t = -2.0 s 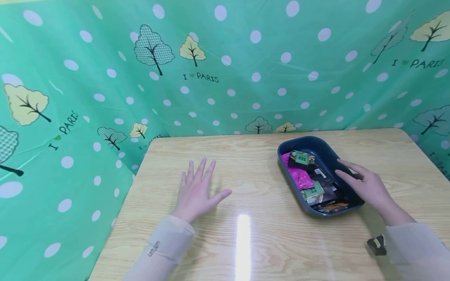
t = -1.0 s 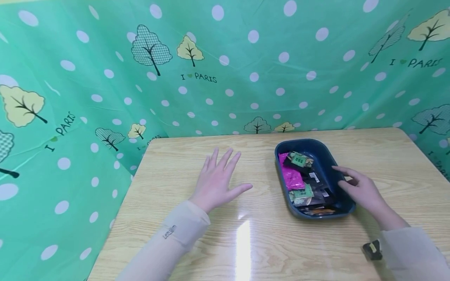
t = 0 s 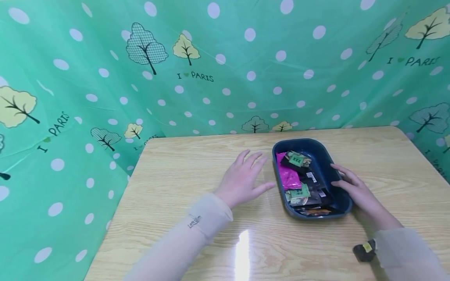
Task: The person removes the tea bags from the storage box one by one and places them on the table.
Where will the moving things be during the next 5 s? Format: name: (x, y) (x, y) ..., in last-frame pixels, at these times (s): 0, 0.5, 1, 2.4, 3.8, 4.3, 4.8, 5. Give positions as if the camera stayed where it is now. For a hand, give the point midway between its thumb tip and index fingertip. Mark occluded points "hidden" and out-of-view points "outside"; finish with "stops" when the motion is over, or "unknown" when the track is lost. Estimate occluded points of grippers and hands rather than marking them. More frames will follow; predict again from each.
long pink tea packet: (288, 173) (288, 173) (289, 170) (289, 166) (286, 162) (277, 159) (263, 161) (257, 163)
left hand: (270, 171) (288, 184) (293, 188) (302, 183) (286, 163) (273, 158) (255, 160) (247, 161)

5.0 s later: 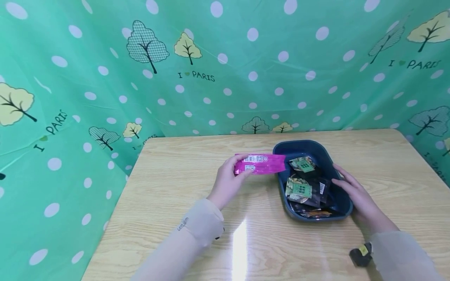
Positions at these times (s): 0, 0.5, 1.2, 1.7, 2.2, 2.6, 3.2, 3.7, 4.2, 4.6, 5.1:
long pink tea packet: (259, 164) (237, 170) (221, 179) stops
left hand: (248, 162) (226, 168) (208, 177) (206, 178) (207, 177) (209, 177) (210, 177) (208, 173) (220, 164) (251, 167) (286, 190)

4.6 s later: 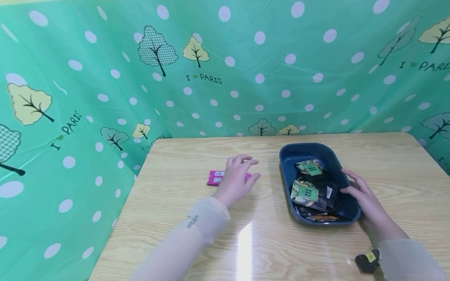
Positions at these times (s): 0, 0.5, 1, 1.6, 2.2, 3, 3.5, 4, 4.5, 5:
black tea bag with green label: (309, 194) (309, 194) (312, 194) (315, 197) (316, 199) (315, 194) (317, 192) (314, 186) (302, 171) (286, 170)
left hand: (257, 169) (293, 192) (308, 201) (313, 204) (310, 205) (307, 202) (310, 200) (311, 190) (290, 166) (272, 168)

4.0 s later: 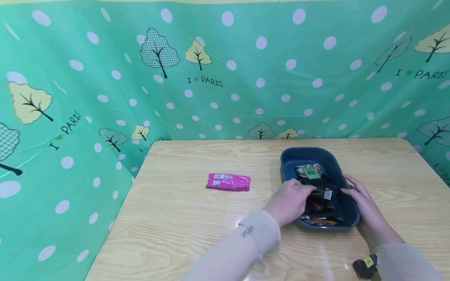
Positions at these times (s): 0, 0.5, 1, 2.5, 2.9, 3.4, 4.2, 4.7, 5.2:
black tea bag with green label: (313, 190) (302, 174) (286, 173) (262, 187) (263, 188) (263, 189) (267, 188) stops
left hand: (311, 193) (290, 169) (272, 170) (252, 188) (250, 190) (249, 191) (259, 189) (278, 184) (306, 185)

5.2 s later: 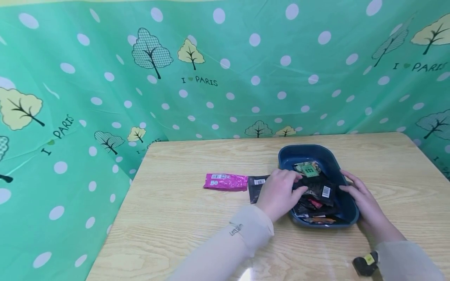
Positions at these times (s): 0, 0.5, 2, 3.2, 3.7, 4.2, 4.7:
black tea bag with red label: (316, 190) (319, 190) (320, 195) (321, 201) (320, 202) (314, 186) (312, 178)
left hand: (303, 184) (313, 194) (315, 206) (312, 206) (310, 203) (309, 192) (302, 178)

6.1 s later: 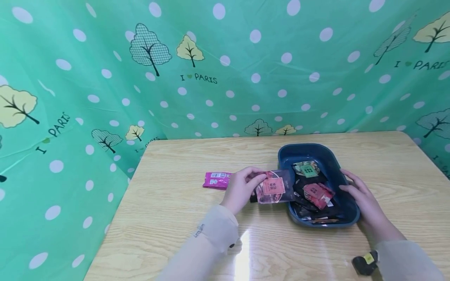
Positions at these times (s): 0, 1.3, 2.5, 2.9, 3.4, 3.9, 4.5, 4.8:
black tea bag with red label: (274, 187) (263, 212) (265, 215) (265, 214) (265, 214) (265, 214) (275, 223) (275, 223)
left hand: (264, 175) (253, 202) (254, 207) (254, 206) (253, 205) (257, 202) (283, 205) (296, 209)

